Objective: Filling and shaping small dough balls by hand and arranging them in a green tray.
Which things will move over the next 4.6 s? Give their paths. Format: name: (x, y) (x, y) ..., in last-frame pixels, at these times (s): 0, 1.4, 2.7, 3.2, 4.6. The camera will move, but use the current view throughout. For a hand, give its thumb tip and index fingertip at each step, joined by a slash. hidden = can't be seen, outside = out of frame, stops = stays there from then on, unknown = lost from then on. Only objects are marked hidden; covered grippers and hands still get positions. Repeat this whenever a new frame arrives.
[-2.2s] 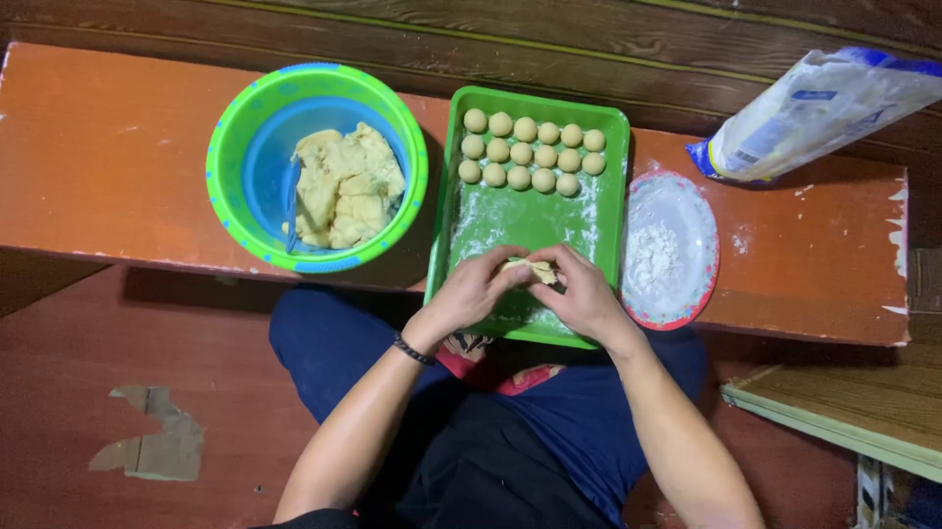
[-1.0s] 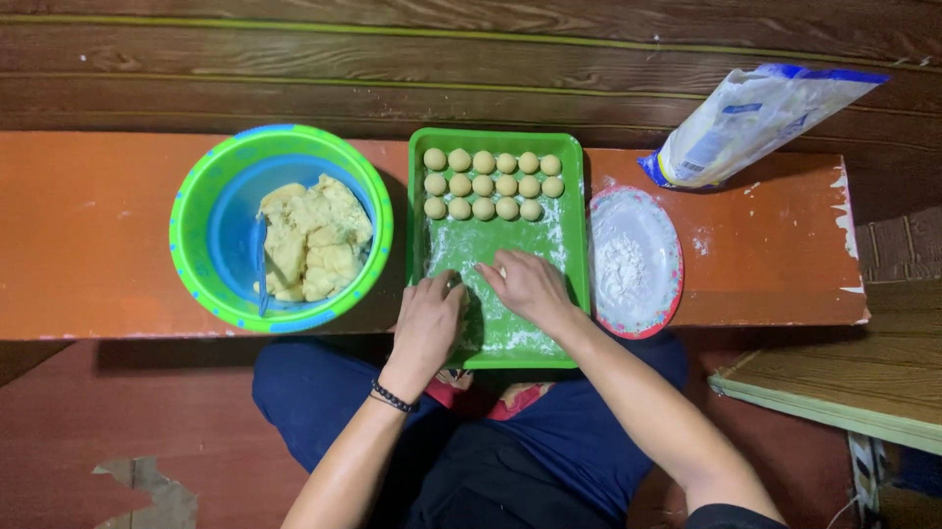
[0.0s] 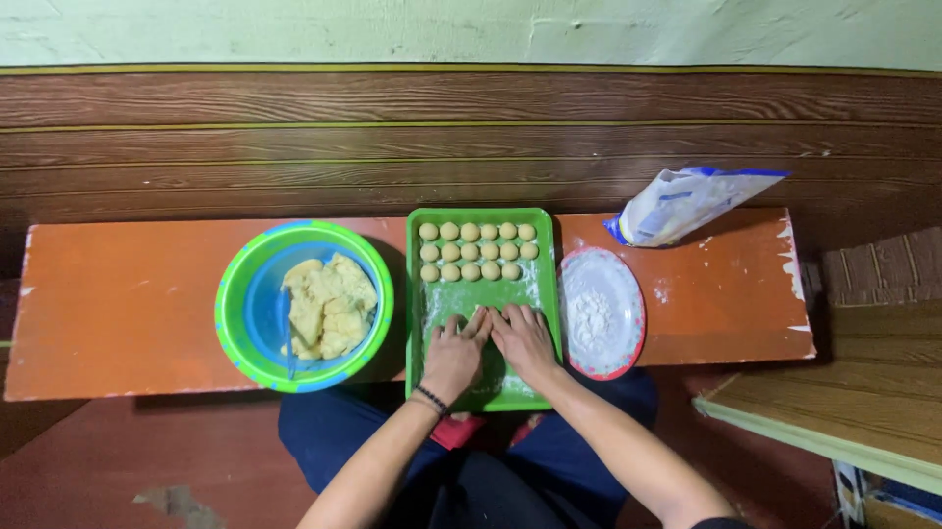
small kneaded piece of pale yellow dough: (486, 319) (491, 322) (505, 312) (501, 322) (507, 320)
left hand: (471, 353)/(487, 319) (485, 323)/(490, 316) (502, 317)/(503, 317) (501, 307)/(500, 303) (496, 314)/(494, 315)
right hand: (493, 331)/(493, 316) (509, 354)/(498, 323) (515, 328)/(506, 314) (515, 343)/(516, 315) (519, 349)/(515, 316)

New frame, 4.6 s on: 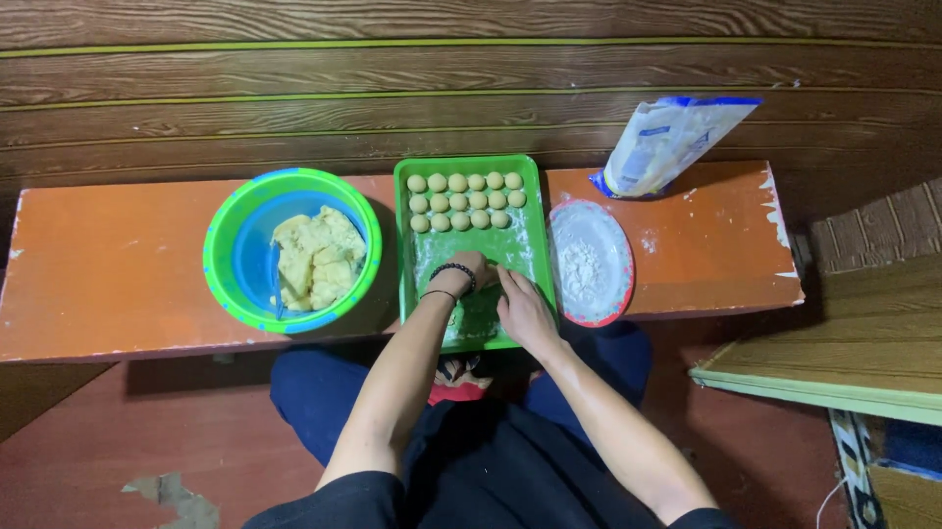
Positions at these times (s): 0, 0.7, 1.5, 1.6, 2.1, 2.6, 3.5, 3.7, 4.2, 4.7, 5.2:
left hand: (480, 267)/(479, 268) (488, 291)/(481, 275) (488, 261)/(486, 267) (485, 256)/(482, 258) (478, 283)/(475, 275) (486, 270)/(487, 264) (496, 268)/(497, 261) (490, 282)/(488, 269) (491, 272)/(484, 269) (486, 248)/(481, 253) (483, 270)/(477, 266)
right hand: (502, 298)/(498, 267) (497, 287)/(504, 268) (507, 294)/(498, 266) (505, 297)/(498, 267) (497, 292)/(489, 269) (502, 283)/(492, 264) (508, 296)/(502, 268) (506, 287)/(500, 262) (500, 285)/(494, 263) (502, 299)/(492, 267) (495, 268)/(495, 270)

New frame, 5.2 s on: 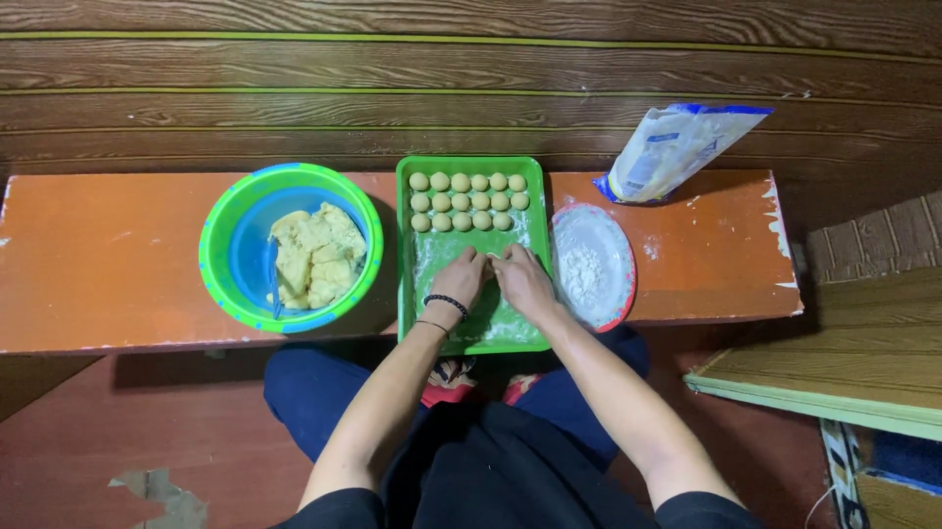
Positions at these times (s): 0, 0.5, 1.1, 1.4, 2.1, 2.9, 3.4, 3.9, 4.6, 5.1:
left hand: (485, 273)/(479, 269) (483, 260)/(471, 259) (477, 274)/(486, 255) (485, 288)/(481, 278) (490, 270)/(480, 266) (493, 314)/(485, 282) (478, 265)/(484, 250) (485, 273)/(480, 273) (471, 272)/(475, 272) (475, 276)/(471, 264)
right hand: (497, 271)/(496, 273) (497, 286)/(493, 258) (487, 270)/(487, 256) (500, 287)/(500, 270) (497, 265)/(498, 250) (505, 293)/(489, 269) (496, 272)/(494, 262) (501, 279)/(494, 270) (498, 288)/(489, 264) (491, 282)/(487, 271)

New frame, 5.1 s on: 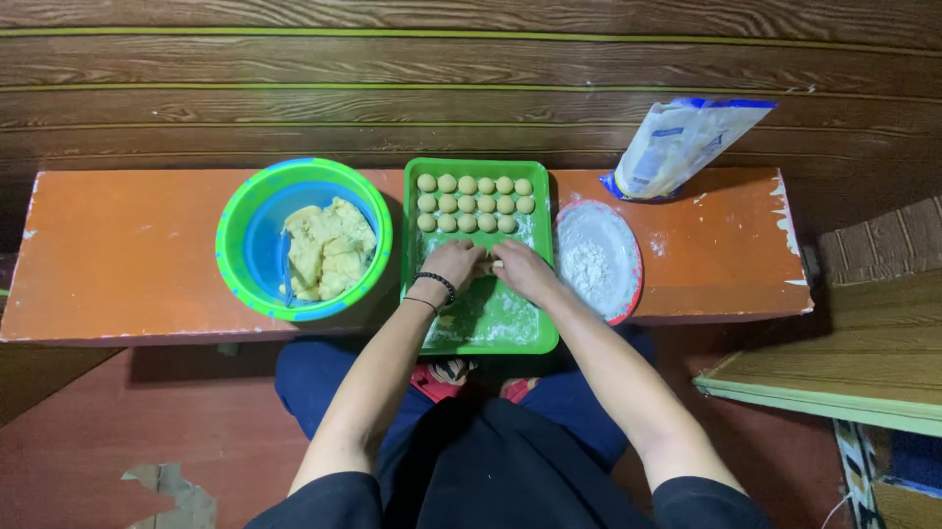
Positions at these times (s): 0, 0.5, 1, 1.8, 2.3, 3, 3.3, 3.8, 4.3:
left hand: (481, 271)/(477, 259) (472, 280)/(474, 272) (470, 267)/(470, 270) (482, 283)/(485, 264) (487, 295)/(485, 280) (489, 314)/(479, 278) (490, 316)/(477, 280) (484, 306)/(484, 281) (492, 315)/(493, 283)
right hand: (496, 276)/(493, 265) (507, 279)/(495, 266) (496, 274)/(492, 252) (496, 273)/(483, 255) (495, 265)/(482, 255) (497, 296)/(481, 270) (501, 302)/(479, 267) (485, 273)/(483, 258) (492, 281)/(481, 267)

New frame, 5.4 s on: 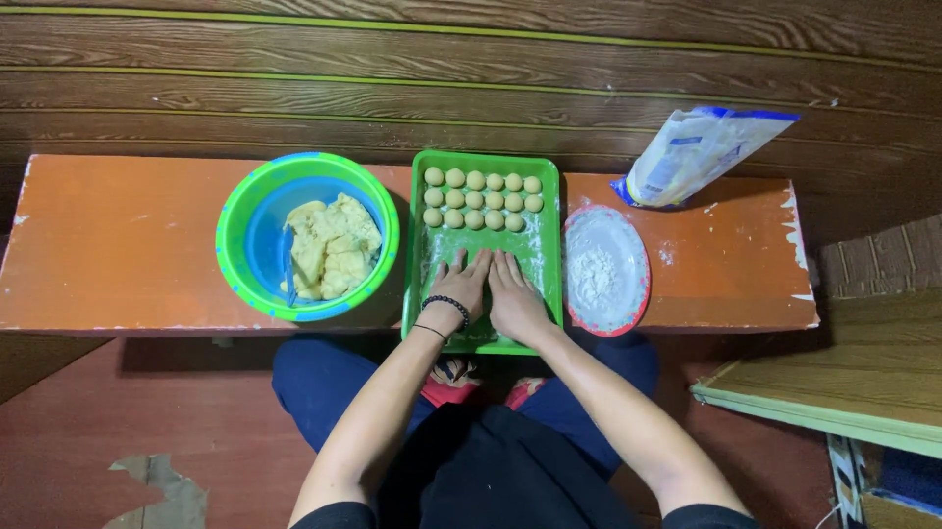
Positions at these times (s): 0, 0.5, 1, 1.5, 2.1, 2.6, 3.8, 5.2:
left hand: (479, 304)/(487, 252) (490, 278)/(488, 254) (487, 278)/(485, 266) (487, 295)/(492, 268) (493, 299)/(497, 266) (521, 304)/(502, 261) (490, 295)/(499, 266) (499, 313)/(497, 272)
right hand: (500, 304)/(491, 262) (513, 307)/(503, 264) (500, 269)/(501, 258) (493, 258)/(486, 248) (496, 251)/(488, 240) (495, 253)/(488, 244) (496, 255)/(488, 242) (495, 266)/(491, 249)

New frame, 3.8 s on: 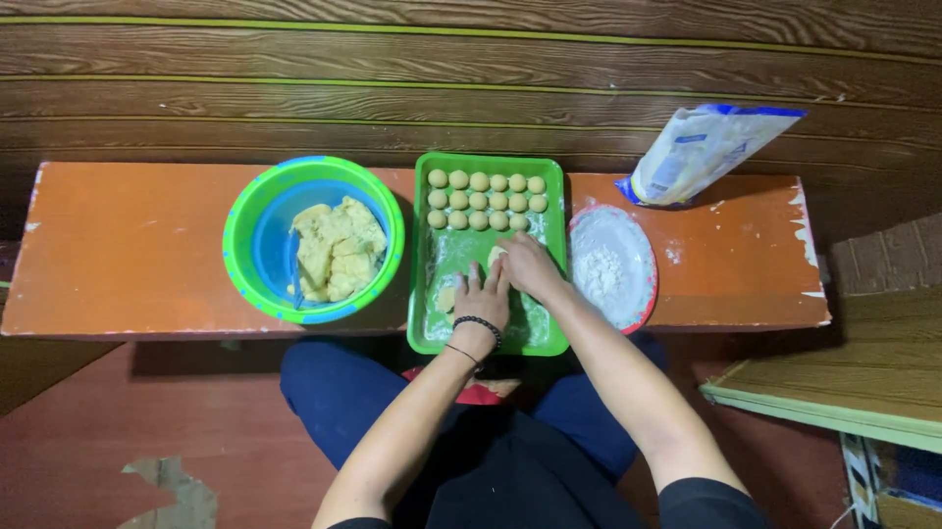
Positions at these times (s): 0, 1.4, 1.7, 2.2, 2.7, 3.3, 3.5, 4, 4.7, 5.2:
small kneaded piece of pale yellow dough: (497, 257) (501, 258) (501, 257) (501, 256) (496, 261) (507, 265) (501, 266) (513, 255) (530, 246) (520, 249)
left hand: (497, 296)/(505, 267) (506, 314)/(503, 273) (506, 311)/(499, 269) (513, 312)/(498, 271) (500, 288)/(497, 267) (475, 306)/(498, 269) (481, 263)/(484, 248) (516, 265)/(512, 258) (537, 266)/(528, 251) (534, 262)/(515, 237)
right hand: (502, 256)/(494, 244) (501, 268)/(496, 251) (495, 258)/(498, 250) (503, 263)/(500, 248) (510, 277)/(495, 257) (500, 273)/(509, 260) (498, 277)/(504, 264) (521, 259)/(517, 234) (524, 237)/(512, 226) (530, 250)/(523, 225)

